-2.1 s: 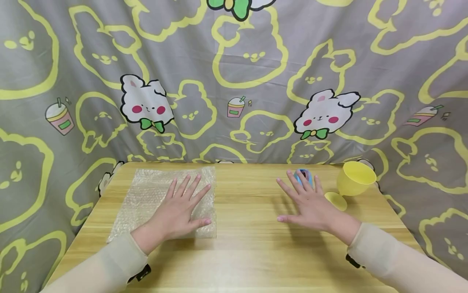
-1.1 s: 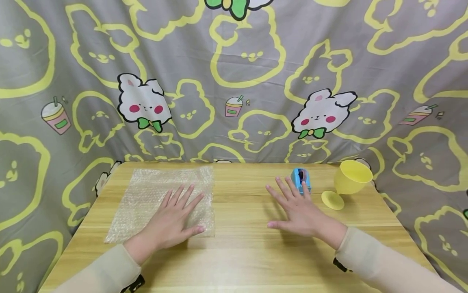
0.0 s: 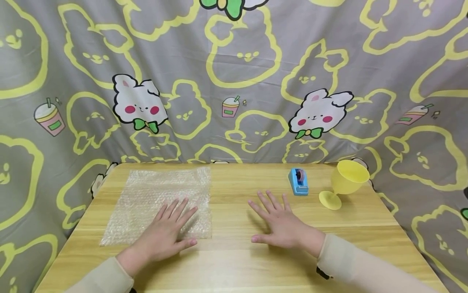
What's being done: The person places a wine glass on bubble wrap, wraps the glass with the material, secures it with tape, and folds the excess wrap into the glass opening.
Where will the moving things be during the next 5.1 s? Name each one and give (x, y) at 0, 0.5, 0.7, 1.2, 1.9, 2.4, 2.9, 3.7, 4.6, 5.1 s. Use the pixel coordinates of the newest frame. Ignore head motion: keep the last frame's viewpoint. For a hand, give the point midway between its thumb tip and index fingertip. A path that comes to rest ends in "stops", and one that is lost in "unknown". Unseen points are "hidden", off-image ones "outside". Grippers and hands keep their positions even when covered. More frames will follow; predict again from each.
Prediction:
right hand: (251, 220) (241, 222) (237, 223) unknown

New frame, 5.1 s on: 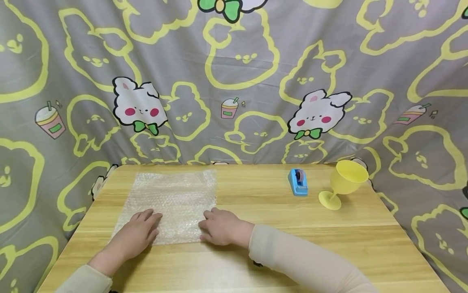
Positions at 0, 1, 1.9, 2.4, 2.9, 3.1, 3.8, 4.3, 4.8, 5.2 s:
clear bubble wrap sheet: (170, 205) (174, 207) (183, 208) (187, 208) (193, 208) (196, 208) (206, 208) (213, 207) (220, 207) (226, 207)
left hand: (159, 225) (159, 229) (167, 231) (169, 231) (177, 232) (179, 231) (190, 230) (196, 230) (204, 229) (210, 229)
right hand: (200, 236) (202, 235) (213, 232) (217, 232) (223, 227) (226, 225) (236, 223) (243, 224) (250, 225) (255, 225)

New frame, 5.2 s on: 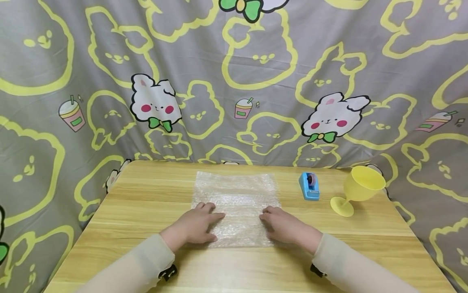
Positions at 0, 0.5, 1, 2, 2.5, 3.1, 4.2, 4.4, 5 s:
clear bubble wrap sheet: (237, 207) (243, 208) (247, 208) (251, 208) (251, 209) (252, 209) (255, 211) stops
left hand: (220, 228) (228, 228) (232, 229) (237, 229) (237, 229) (232, 226) stops
right hand: (265, 227) (273, 229) (277, 231) (279, 230) (277, 225) (276, 223) (280, 227) stops

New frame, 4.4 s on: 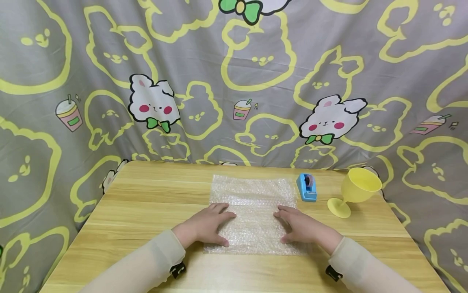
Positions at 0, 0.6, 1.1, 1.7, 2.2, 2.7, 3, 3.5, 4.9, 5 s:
right hand: (279, 228) (280, 230) (280, 231) (280, 231) (281, 232) (281, 232) (282, 232) (282, 232) (334, 183) (337, 182)

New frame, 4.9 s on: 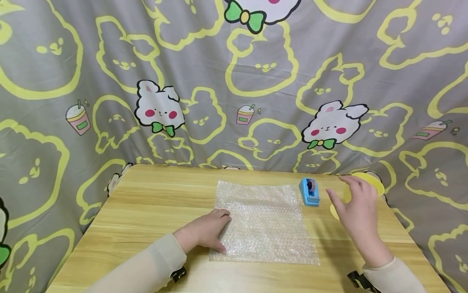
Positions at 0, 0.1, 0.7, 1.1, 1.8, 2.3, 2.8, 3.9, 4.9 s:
yellow plastic wine glass: (357, 196) (357, 196) (357, 196) (357, 196) (357, 196) (357, 196) (356, 197) (354, 197) (343, 196)
right hand: (336, 187) (339, 185) (357, 184) (362, 185) (369, 191) (365, 193) (362, 197) (360, 196) (347, 194)

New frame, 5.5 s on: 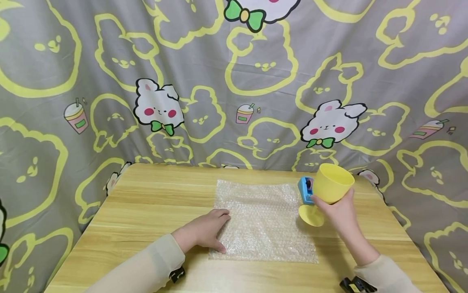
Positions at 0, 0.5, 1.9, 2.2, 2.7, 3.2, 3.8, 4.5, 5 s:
yellow plastic wine glass: (327, 194) (308, 195) (259, 201) (251, 201) (241, 202) (238, 205) (235, 208) stops
right hand: (328, 191) (308, 193) (259, 199) (248, 200) (237, 203) (234, 207) stops

